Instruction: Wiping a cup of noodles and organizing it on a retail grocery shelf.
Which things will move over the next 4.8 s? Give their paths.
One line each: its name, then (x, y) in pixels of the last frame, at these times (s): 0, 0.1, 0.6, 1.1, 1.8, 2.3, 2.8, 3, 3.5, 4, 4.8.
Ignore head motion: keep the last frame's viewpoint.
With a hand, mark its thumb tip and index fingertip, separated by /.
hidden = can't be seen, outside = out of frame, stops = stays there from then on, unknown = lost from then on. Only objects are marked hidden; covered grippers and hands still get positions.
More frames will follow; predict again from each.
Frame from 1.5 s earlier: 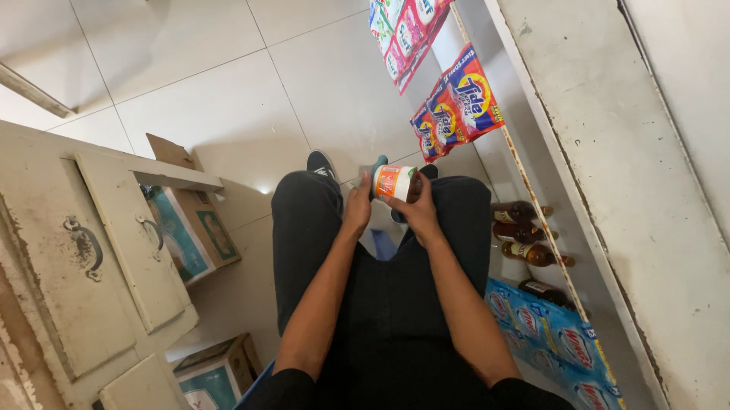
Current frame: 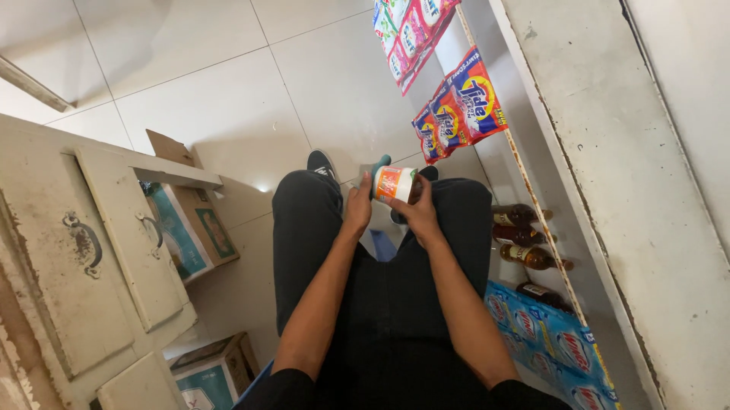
right hand: (381, 197)/(414, 174) (380, 198)/(412, 174) (377, 215)/(407, 169) (376, 212)/(409, 175) (390, 191)/(425, 179) (379, 207)/(405, 179) (383, 197)/(415, 180) (377, 197)/(410, 174) (377, 203)/(404, 179) (377, 203)/(404, 181) (376, 209)/(400, 184)

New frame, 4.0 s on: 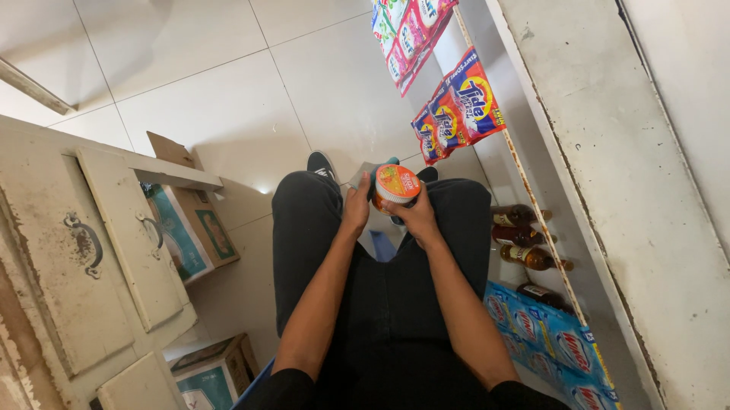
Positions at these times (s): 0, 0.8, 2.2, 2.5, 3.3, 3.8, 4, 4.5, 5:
left hand: (371, 172)/(377, 187) (375, 173)/(378, 191) (369, 173)/(378, 193) (375, 170)/(381, 187) (374, 172)/(377, 190) (357, 174)/(370, 183) (356, 171)/(370, 179) (370, 174)/(381, 189) (365, 169)/(373, 190)

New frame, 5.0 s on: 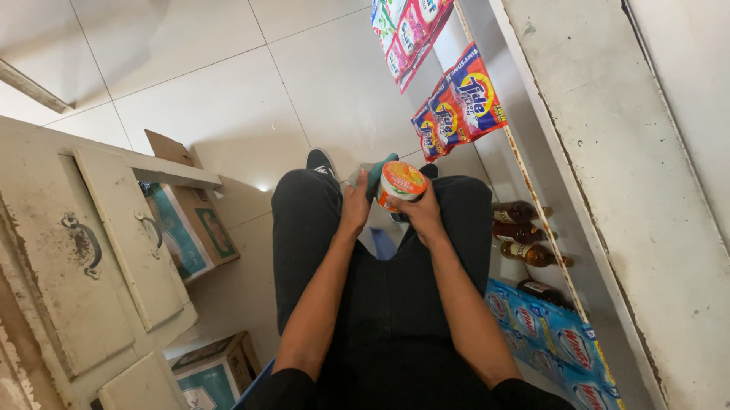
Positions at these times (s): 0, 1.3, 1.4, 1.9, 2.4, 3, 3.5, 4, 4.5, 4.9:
teal and gray wiping cloth: (374, 174) (371, 174) (372, 173) (370, 173) (370, 174) (375, 181) (371, 183) (371, 184) (368, 181) (370, 198)
left hand: (368, 167)/(376, 187) (369, 171)/(378, 187) (370, 169)/(376, 185) (370, 166)/(378, 190) (373, 171)/(377, 196) (373, 175)/(373, 199) (373, 176)/(370, 203) (373, 177)/(369, 204) (370, 173)/(371, 199) (363, 172)/(364, 188)

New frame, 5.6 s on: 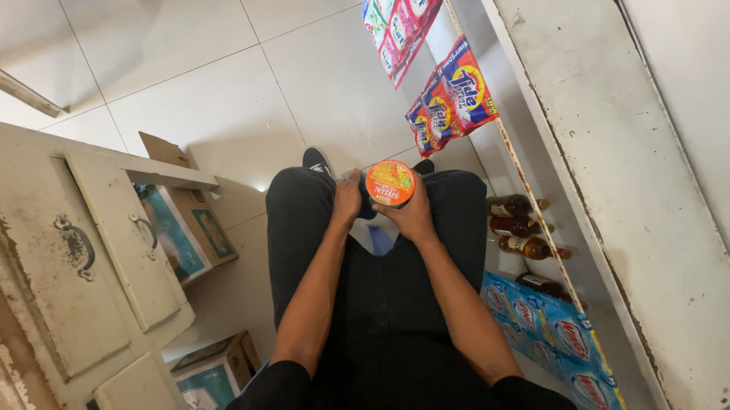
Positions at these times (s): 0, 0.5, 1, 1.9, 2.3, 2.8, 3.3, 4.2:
teal and gray wiping cloth: (364, 198) (367, 196) (364, 188) (365, 187) (366, 186) (366, 187) (368, 186) (368, 167)

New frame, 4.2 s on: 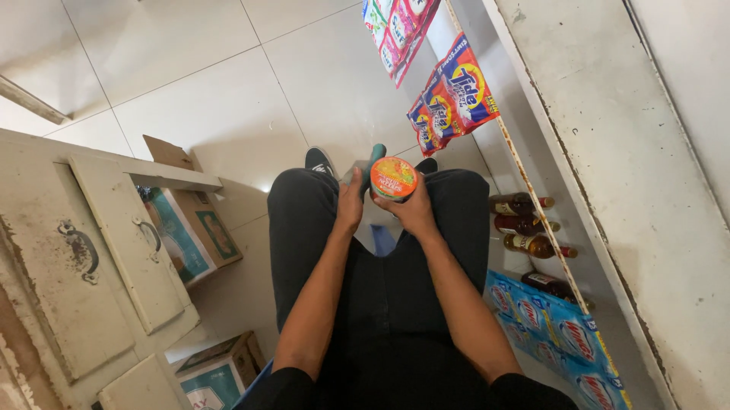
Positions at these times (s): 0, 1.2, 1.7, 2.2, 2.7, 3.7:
left hand: (360, 166)/(368, 176) (355, 159)/(371, 169) (357, 154)/(367, 161) (360, 153)/(374, 168) (370, 153)/(380, 177) (369, 167)/(378, 190)
right hand: (370, 204)/(401, 170) (376, 205)/(389, 179) (381, 193)/(396, 173) (381, 199)/(396, 173) (378, 201)/(395, 173) (372, 202)/(401, 173)

